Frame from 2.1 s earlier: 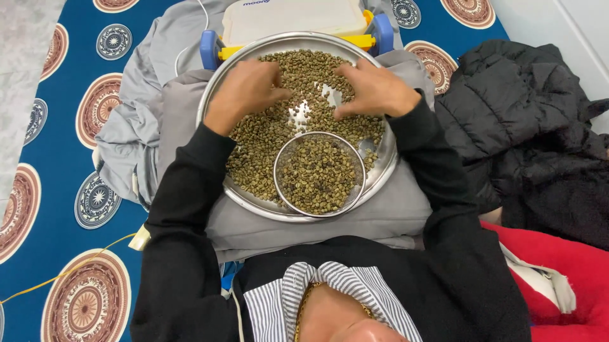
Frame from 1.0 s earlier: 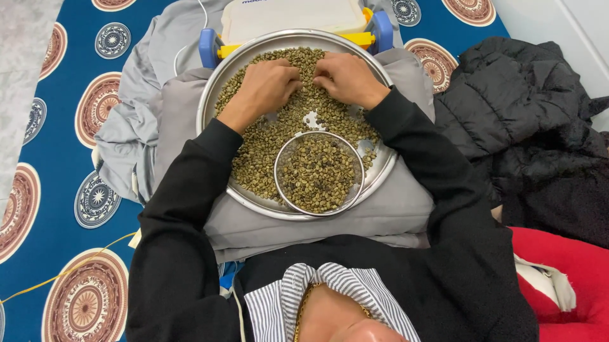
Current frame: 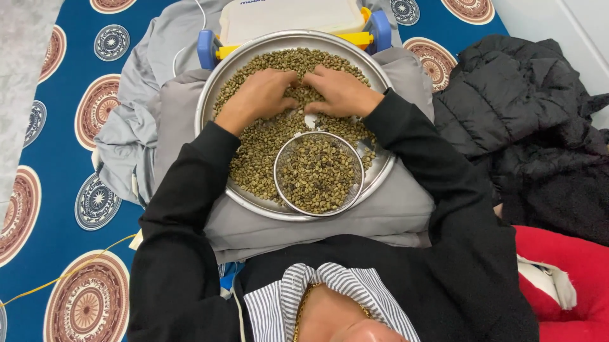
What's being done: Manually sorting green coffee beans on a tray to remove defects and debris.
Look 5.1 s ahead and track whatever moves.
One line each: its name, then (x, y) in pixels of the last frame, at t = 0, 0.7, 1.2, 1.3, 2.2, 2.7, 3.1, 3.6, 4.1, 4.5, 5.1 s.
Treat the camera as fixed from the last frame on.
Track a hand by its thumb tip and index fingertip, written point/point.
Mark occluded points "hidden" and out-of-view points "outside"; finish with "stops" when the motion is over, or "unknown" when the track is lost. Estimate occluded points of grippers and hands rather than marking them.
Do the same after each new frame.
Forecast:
left hand: (293, 104)/(294, 85) (297, 86)/(292, 85) (297, 82)/(291, 85) (296, 76)/(287, 83) (304, 79)/(304, 81) (269, 145)/(255, 97) (306, 100)/(296, 83) (298, 76)/(287, 82) (298, 87)/(289, 85) (296, 91)/(291, 85) (288, 84)/(292, 81)
right hand: (305, 109)/(303, 78) (311, 91)/(318, 86) (314, 92)/(315, 88) (319, 90)/(311, 86) (307, 125)/(297, 91) (313, 139)/(295, 110) (315, 91)/(312, 82) (309, 85)/(318, 81) (314, 89)/(311, 86) (315, 84)/(307, 82) (318, 111)/(300, 100)

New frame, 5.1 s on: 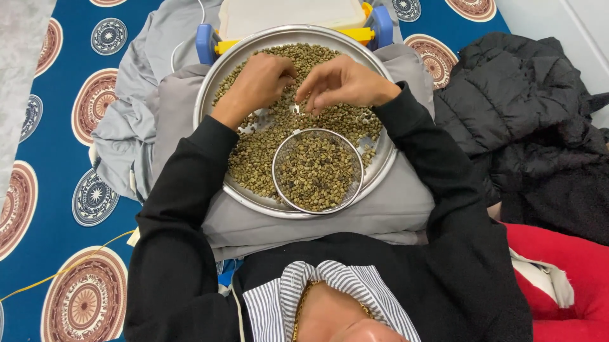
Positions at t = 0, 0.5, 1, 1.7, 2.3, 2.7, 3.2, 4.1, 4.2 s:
left hand: (288, 80)/(292, 77) (304, 106)/(308, 103) (306, 109)/(300, 91) (290, 87)/(294, 83) (301, 96)/(300, 97) (292, 88)/(297, 86) (296, 92)/(297, 77) (320, 117)/(333, 111) (318, 97)/(323, 93)
right hand: (318, 107)/(301, 96) (307, 94)/(303, 89) (323, 86)/(321, 85) (320, 86)/(314, 81) (320, 94)/(322, 88) (318, 84)/(324, 79) (318, 90)/(316, 79) (314, 88)/(318, 85) (316, 88)/(319, 85)

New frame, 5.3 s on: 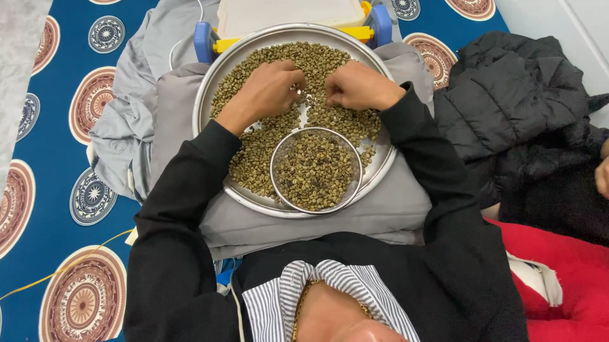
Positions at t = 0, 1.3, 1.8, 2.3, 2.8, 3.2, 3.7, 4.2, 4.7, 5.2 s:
left hand: (297, 95)/(299, 88) (304, 103)/(303, 102) (305, 108)/(302, 106) (305, 108)/(300, 105) (307, 108)/(302, 107) (308, 110)/(304, 106) (305, 113)/(302, 112) (303, 108)/(301, 108) (320, 122)/(324, 107) (311, 96)/(312, 94)
right hand: (335, 101)/(331, 100) (336, 111)/(343, 109) (328, 102)/(336, 103) (324, 134)/(325, 130) (339, 114)/(343, 114) (340, 114)/(339, 108) (339, 109)/(340, 103) (339, 116)/(334, 110) (339, 97)/(337, 95) (356, 96)/(357, 92)

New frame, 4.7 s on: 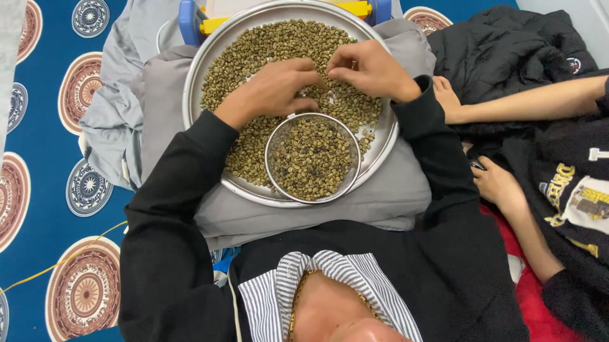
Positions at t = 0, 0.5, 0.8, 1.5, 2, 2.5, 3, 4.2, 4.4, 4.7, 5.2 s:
left hand: (314, 103)/(318, 87) (303, 76)/(305, 74) (303, 74)/(296, 72) (296, 78)/(291, 78) (290, 68)/(287, 70) (285, 78)/(282, 72) (273, 58)/(271, 61) (300, 100)/(286, 69) (284, 62)/(281, 62) (281, 57)/(285, 59) (273, 64)/(281, 61)
right hand: (333, 75)/(331, 73) (351, 73)/(352, 69) (369, 93)/(365, 85) (337, 72)/(344, 68) (327, 74)/(331, 71) (332, 69)/(328, 63) (328, 80)/(332, 73) (306, 85)/(305, 70) (313, 59)/(319, 57) (319, 55)/(320, 53) (323, 52)/(319, 52)

